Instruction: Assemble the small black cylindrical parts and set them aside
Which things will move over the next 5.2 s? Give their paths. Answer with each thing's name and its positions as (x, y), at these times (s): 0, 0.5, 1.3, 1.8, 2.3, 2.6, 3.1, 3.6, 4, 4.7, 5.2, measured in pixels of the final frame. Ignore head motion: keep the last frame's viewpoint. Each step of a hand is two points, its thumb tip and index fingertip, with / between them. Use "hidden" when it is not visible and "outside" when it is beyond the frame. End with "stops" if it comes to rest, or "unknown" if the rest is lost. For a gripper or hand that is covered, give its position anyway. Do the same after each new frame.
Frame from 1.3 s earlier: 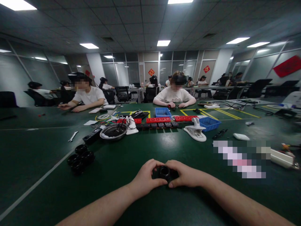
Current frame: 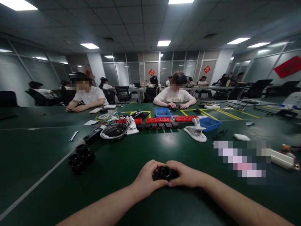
right hand: (169, 188)/(164, 176) (170, 187)/(164, 176) (170, 189)/(164, 174) (170, 187)/(164, 175) (161, 184)/(167, 173) (169, 190)/(163, 174) (171, 185)/(163, 175) (160, 185)/(167, 173) (169, 184)/(163, 172) (167, 186)/(166, 172) (165, 193)/(161, 169)

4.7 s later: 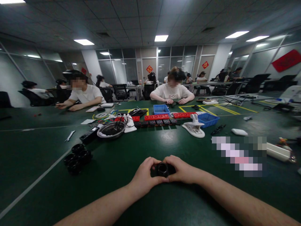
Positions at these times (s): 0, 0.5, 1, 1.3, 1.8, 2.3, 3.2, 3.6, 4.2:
right hand: (165, 182)/(164, 169) (164, 189)/(159, 166) (168, 182)/(162, 172) (165, 185)/(165, 170) (163, 190)/(160, 166) (170, 181)/(161, 171) (166, 187)/(159, 167) (168, 183)/(162, 171) (165, 193)/(160, 165)

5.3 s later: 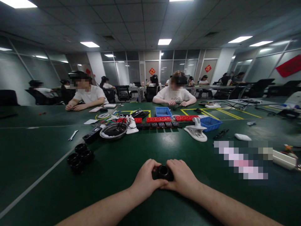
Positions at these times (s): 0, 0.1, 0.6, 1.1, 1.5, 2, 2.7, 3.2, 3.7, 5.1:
right hand: (162, 187)/(167, 172) (164, 192)/(163, 170) (170, 186)/(165, 176) (162, 189)/(168, 174) (171, 186)/(163, 171) (170, 185)/(165, 174) (164, 193)/(163, 169) (169, 187)/(164, 175) (160, 183)/(167, 173) (169, 193)/(163, 167)

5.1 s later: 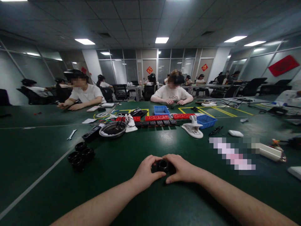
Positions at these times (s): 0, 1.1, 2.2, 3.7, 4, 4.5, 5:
black ring nut: (162, 165) (162, 165) (161, 165) (161, 164) (161, 163) (174, 151) (173, 155)
right hand: (168, 185)/(162, 162) (164, 182)/(164, 165) (159, 178)/(166, 168) (161, 181)/(166, 163) (163, 171)/(161, 149) (172, 156)/(173, 145) (174, 154)/(175, 146)

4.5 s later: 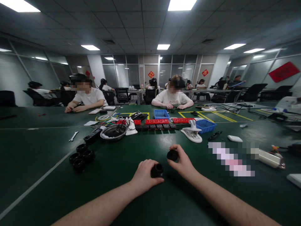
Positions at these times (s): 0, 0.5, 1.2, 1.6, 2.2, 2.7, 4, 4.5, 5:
black threaded cylindrical fitting: (158, 170) (155, 169) (190, 202) (297, 196) (289, 179) (280, 179) (280, 179) (262, 188) (246, 195)
black ring nut: (173, 155) (171, 159) (172, 161) (172, 161) (172, 161) (162, 162) hidden hidden (248, 188)
left hand: (163, 180)/(160, 167) (161, 179)/(156, 166) (160, 196)/(153, 176) (160, 183)/(154, 176) (160, 181)/(154, 175) (159, 181)/(154, 175) stops
right hand: (170, 159)/(171, 149) (172, 158)/(173, 149) (187, 206)/(187, 192) (281, 192)/(295, 199) (269, 167)/(279, 171) (158, 164)/(163, 158) unknown

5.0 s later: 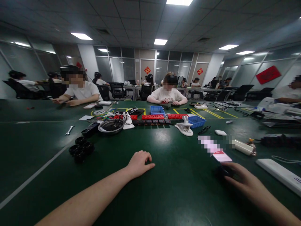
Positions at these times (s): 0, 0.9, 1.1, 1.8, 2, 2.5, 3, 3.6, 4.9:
black threaded cylindrical fitting: (223, 173) (187, 138) stops
black ring nut: (225, 169) (187, 136) stops
black cylindrical fitting with nut: (80, 141) (80, 141) (81, 141) (81, 142) (92, 139) (134, 144) (156, 158) (158, 158) (158, 154)
left hand: (155, 165)/(150, 162) (145, 157)/(140, 148) (98, 127)/(90, 131) (90, 137)/(83, 137) (99, 136)/(93, 135) (138, 144)/(134, 142) (162, 161)/(161, 153) (157, 163)/(160, 152) (159, 161)/(158, 152)
right hand: (227, 174)/(221, 163) (162, 158)/(165, 163) (164, 160)/(166, 163) (164, 162)/(166, 164) (164, 162)/(166, 164) (164, 162)/(166, 163) (165, 154)/(165, 156) (162, 166)/(158, 160) (161, 164)/(160, 157)

